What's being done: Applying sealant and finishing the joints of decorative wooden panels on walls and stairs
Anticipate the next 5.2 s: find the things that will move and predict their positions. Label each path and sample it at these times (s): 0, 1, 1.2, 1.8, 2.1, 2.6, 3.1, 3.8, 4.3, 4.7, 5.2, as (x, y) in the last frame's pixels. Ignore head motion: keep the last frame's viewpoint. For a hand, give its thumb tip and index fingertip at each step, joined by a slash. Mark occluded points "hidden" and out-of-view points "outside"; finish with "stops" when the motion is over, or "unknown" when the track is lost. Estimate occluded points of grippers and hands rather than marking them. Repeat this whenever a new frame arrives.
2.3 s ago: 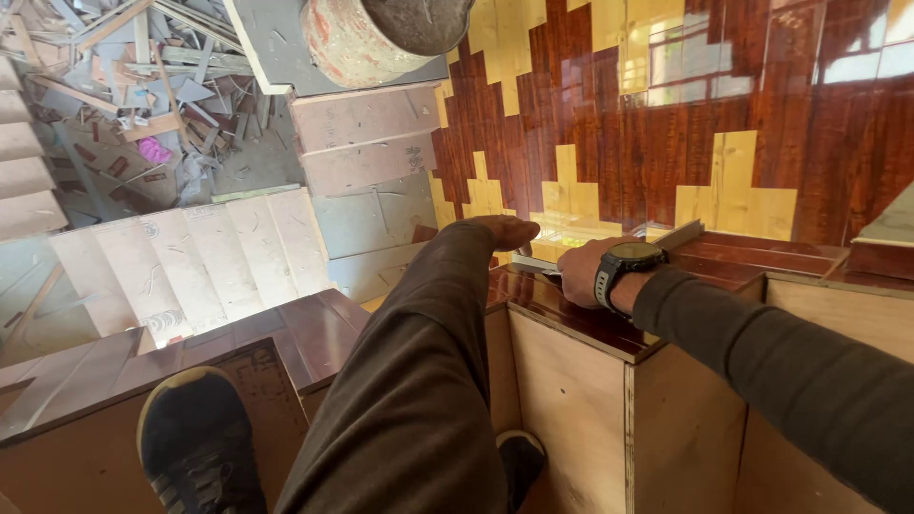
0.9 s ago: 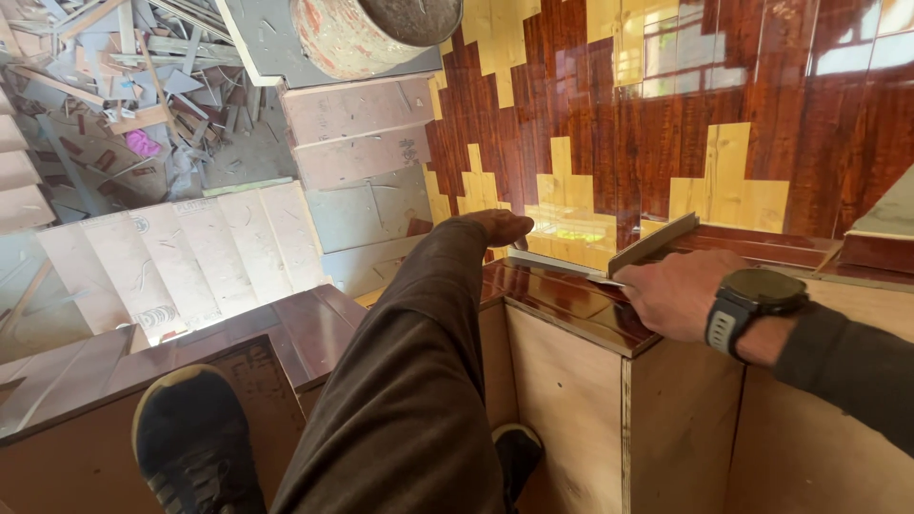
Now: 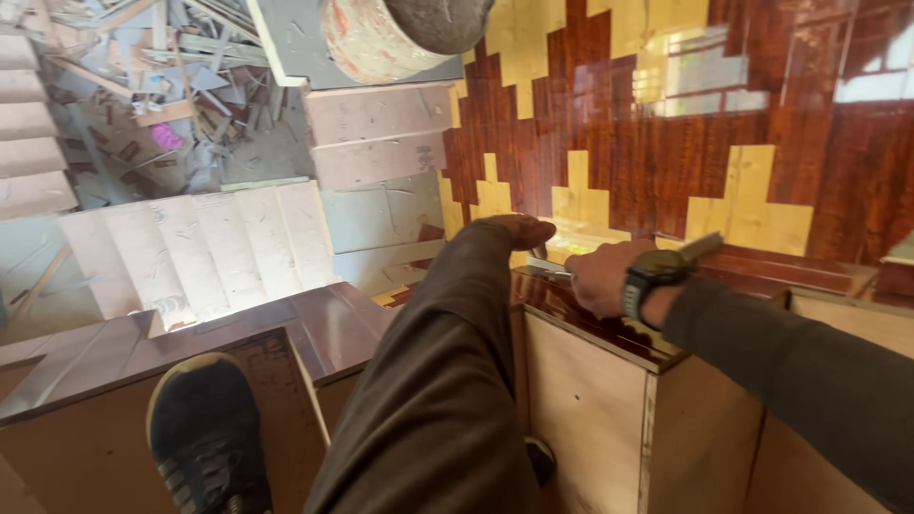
metal utility knife: (560, 274) (551, 271) (549, 271) (610, 288) (646, 301) (629, 271) hidden hidden (543, 267) (574, 274) (608, 287)
left hand: (549, 228)/(543, 258) (548, 224)/(534, 246) (551, 227)/(540, 257) (546, 232)/(540, 258) (549, 233)/(541, 257) (544, 232)/(541, 262) (547, 222)/(533, 243) (555, 221)/(533, 236) (553, 225)/(541, 256) stops
right hand: (572, 280)/(577, 278) (541, 272)/(551, 265) (568, 278)/(579, 278) (638, 300)/(646, 307) (694, 312)/(697, 322) (646, 283)/(679, 293) (528, 269)/(554, 262) (535, 267)/(556, 267) (559, 274)/(578, 281) (587, 282)/(615, 296) (628, 290)/(660, 311)

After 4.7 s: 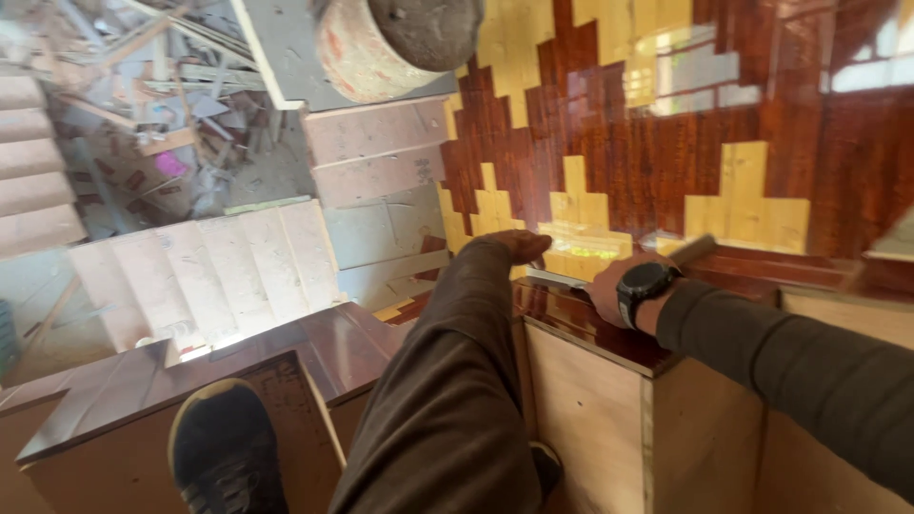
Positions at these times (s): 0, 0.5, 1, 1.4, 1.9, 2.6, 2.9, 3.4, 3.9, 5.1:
metal utility knife: (578, 287) (613, 298) (640, 306) (735, 250) (761, 246) (771, 257) (780, 270) (780, 283) (778, 282) (751, 336)
narrow grey panel offcut: (554, 278) (554, 278) (554, 278) (554, 278) (554, 278) (554, 278) (582, 307) (587, 306) (598, 302) hidden
left hand: (552, 243)/(544, 273) (549, 248)/(544, 274) (549, 249)/(546, 271) (548, 255)/(542, 278) (560, 257)/(550, 279) (588, 265)/(566, 273) (588, 268)/(569, 269) (605, 262)/(581, 279) (633, 259)/(596, 281) (662, 269)/(616, 281)
right hand: (592, 294)/(620, 306) (632, 301)/(665, 319) (660, 311)/(699, 332) (763, 270)/(780, 282) (778, 258)/(744, 307) (787, 265)/(751, 307) (798, 280)/(751, 303) (792, 299)/(745, 315) (790, 297)/(751, 315) (763, 348)/(739, 328)

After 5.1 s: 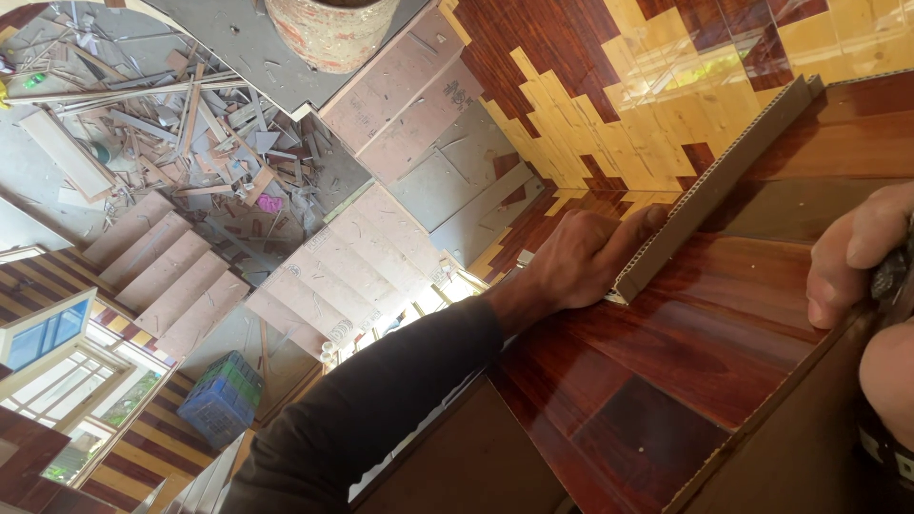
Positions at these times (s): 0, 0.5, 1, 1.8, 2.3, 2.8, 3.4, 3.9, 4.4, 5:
metal utility knife: (894, 271) (901, 278) (900, 270) outside outside (911, 161) outside (911, 158) (913, 171) outside
narrow grey panel offcut: hidden (585, 283) (570, 271) (570, 271) (570, 271) (570, 271) (580, 277) (580, 278) (584, 275) (516, 205)
left hand: (657, 217)/(591, 258) (584, 213)/(574, 269) (570, 229)/(579, 263) (586, 188)/(592, 201) (581, 186)/(598, 200) (582, 220)/(607, 252) (642, 297)/(645, 262) (597, 241)/(587, 256) (562, 275)/(585, 275) (555, 200)/(557, 178)
right hand: outside/(866, 253) outside/(874, 262) outside/(879, 246) outside/(864, 235) outside/(866, 247) outside/(859, 230) outside/(861, 226) outside/(856, 245) outside/(861, 229) outside/(863, 267)

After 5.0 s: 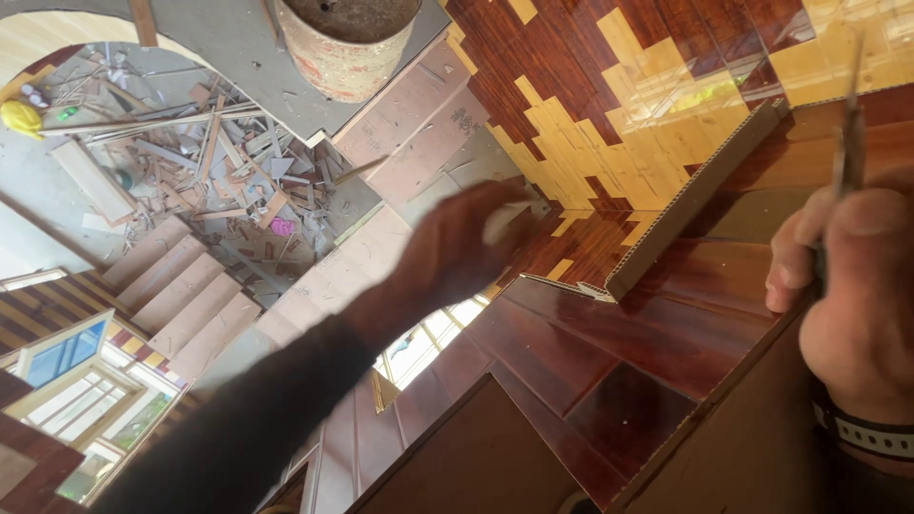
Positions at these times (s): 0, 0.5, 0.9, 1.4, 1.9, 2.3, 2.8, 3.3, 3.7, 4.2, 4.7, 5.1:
metal utility knife: (845, 164) (684, 160) (536, 276) (545, 287) (548, 293) (554, 290) (558, 295) (567, 298) (570, 299) (562, 304) (498, 314) (543, 292)
left hand: (535, 216)/(539, 197) (713, 185)/(696, 237) (536, 296)/(521, 310) (534, 302)/(520, 320) (541, 305)/(525, 337) (542, 316)/(541, 328) (551, 315)/(544, 334) (563, 318)/(549, 345) (570, 323)/(550, 343) (556, 332)/(545, 347) (505, 359)/(496, 368) (537, 309)/(534, 328)
right hand: (852, 196)/(798, 270) (680, 285)/(699, 209) (729, 217)/(726, 182) (742, 203)/(737, 173) (751, 190)/(743, 168) (715, 209)/(719, 183) (741, 200)/(735, 178) (775, 180)/(759, 173) (765, 182)/(742, 179) (818, 185)/(784, 184) (778, 196)/(758, 182) (779, 192)/(759, 182)

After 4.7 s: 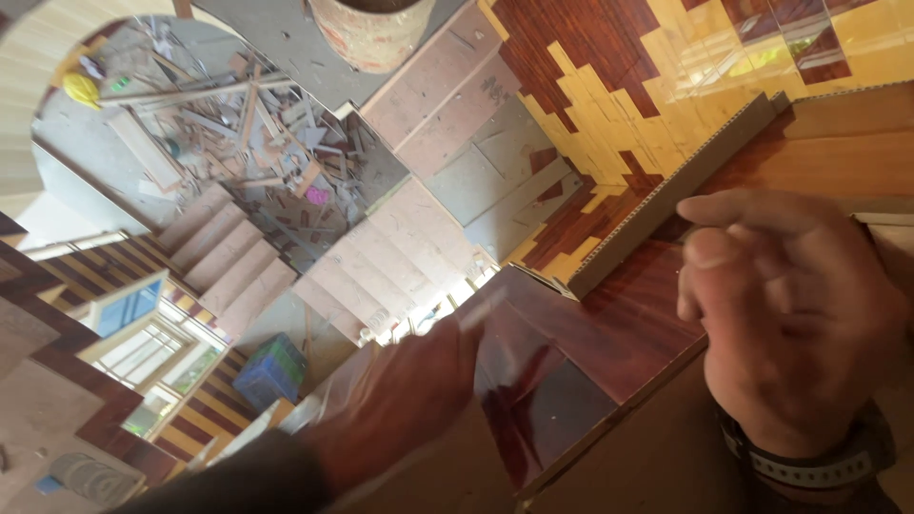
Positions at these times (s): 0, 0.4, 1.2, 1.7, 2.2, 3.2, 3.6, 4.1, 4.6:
metal utility knife: (476, 316) (522, 296) (539, 313) (537, 314) (540, 313) (526, 293) (548, 310) (546, 310) (540, 313)
left hand: (478, 359)/(472, 366) (513, 313)/(514, 329) (539, 320)/(508, 357) (537, 326)/(510, 358) (538, 339)/(503, 362) (521, 314)/(507, 323) (548, 308)/(511, 343) (548, 312)/(506, 349) (541, 321)/(501, 356)
right hand: (707, 236)/(696, 217) (708, 231)/(699, 217) (716, 223)/(700, 215) (708, 221)/(697, 214) (759, 237)/(723, 211) (711, 237)/(673, 216) (724, 229)/(689, 214) (742, 229)/(698, 199) (760, 234)/(720, 171)

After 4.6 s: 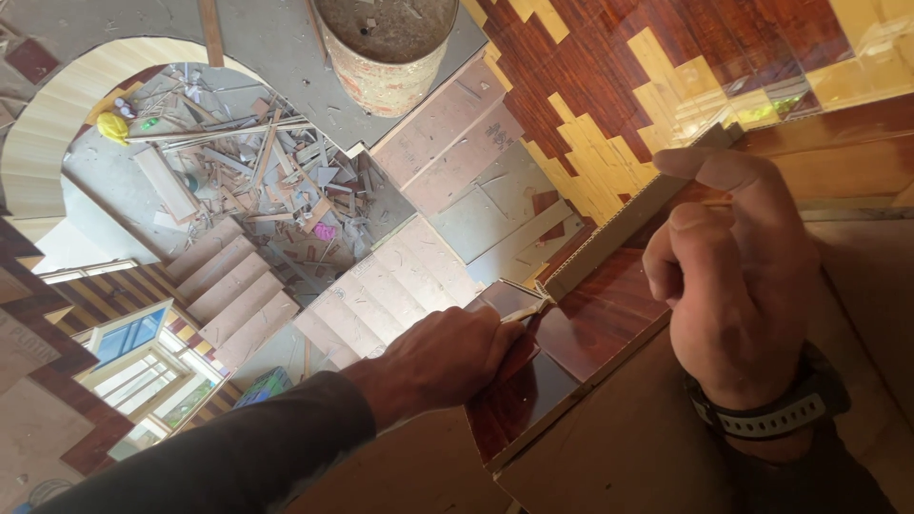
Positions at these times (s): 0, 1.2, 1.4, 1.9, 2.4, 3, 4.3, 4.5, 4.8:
metal utility knife: (520, 314) (484, 267) (535, 262) (543, 265) (555, 256) (556, 267) (525, 302) stops
left hand: (520, 320)/(484, 356) (494, 298)/(497, 276) (542, 300)/(554, 291) (541, 293)/(549, 296) (547, 290)/(548, 298) (532, 280)/(537, 292) (513, 314)/(518, 326) (521, 324)/(516, 337) (521, 330)/(515, 350)
right hand: (694, 216)/(661, 166) (686, 205)/(664, 169) (697, 202)/(669, 229) (688, 211)/(661, 164) (712, 199)/(688, 156) (709, 196)/(688, 153) (699, 219)/(697, 153) (689, 219)/(688, 151) (673, 201)/(650, 162)

